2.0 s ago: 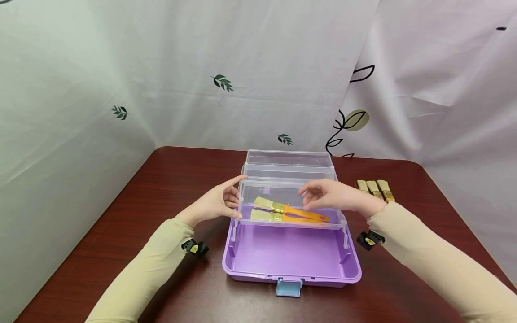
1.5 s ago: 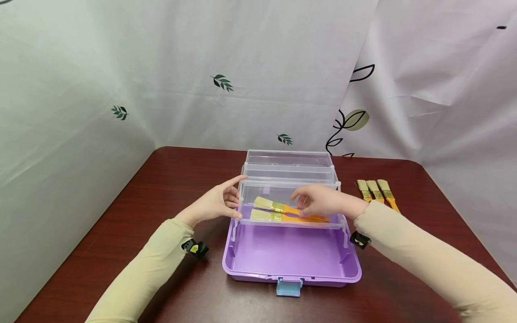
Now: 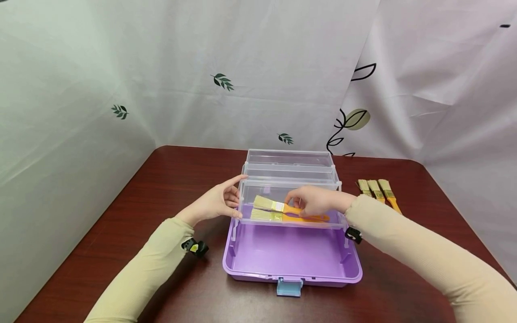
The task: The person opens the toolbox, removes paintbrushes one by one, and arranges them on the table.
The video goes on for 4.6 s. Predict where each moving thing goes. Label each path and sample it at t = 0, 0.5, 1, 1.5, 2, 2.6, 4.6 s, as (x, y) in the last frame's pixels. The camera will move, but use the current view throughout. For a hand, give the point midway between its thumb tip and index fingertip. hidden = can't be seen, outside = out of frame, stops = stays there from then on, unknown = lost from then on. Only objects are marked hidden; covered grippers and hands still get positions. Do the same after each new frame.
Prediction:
orange-handled paintbrush: (288, 209) (289, 206) (288, 201) (290, 193) (295, 188) (309, 189) (401, 188)
right hand: (291, 213) (291, 212) (290, 208) (290, 201) (293, 196) (305, 197) (400, 190)

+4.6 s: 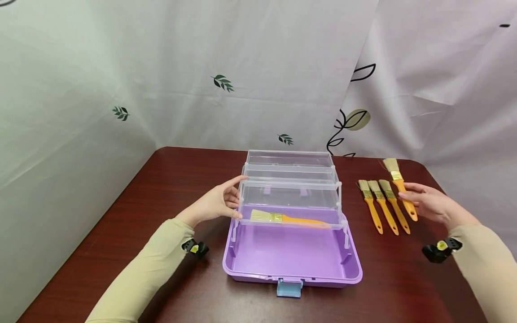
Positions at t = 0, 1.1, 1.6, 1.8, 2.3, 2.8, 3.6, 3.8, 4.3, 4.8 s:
orange-handled paintbrush: (402, 188) hidden hidden hidden (409, 205) stops

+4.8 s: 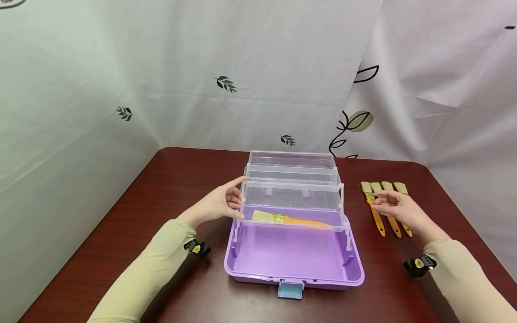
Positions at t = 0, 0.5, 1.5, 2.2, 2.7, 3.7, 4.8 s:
right hand: (373, 202) (361, 203) (341, 204) (304, 209) (298, 217) (295, 221) (300, 220)

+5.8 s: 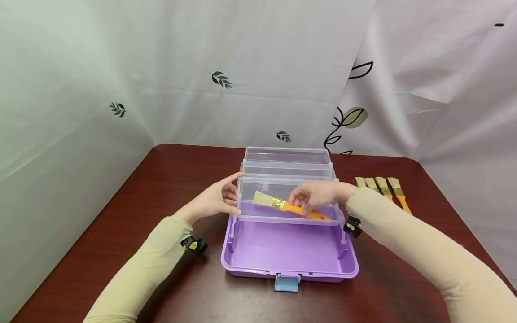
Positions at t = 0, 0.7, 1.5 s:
orange-handled paintbrush: (291, 207) (291, 186) (308, 184)
right hand: (294, 214) (292, 197) (305, 191)

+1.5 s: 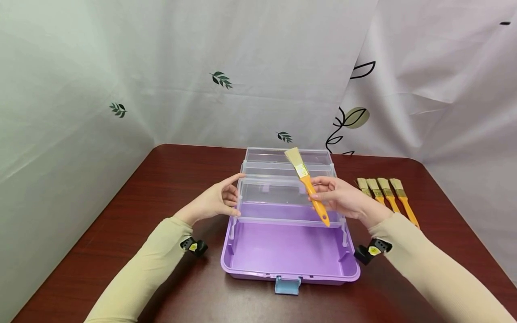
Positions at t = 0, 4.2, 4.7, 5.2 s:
orange-handled paintbrush: (309, 186) hidden (418, 205) (418, 205)

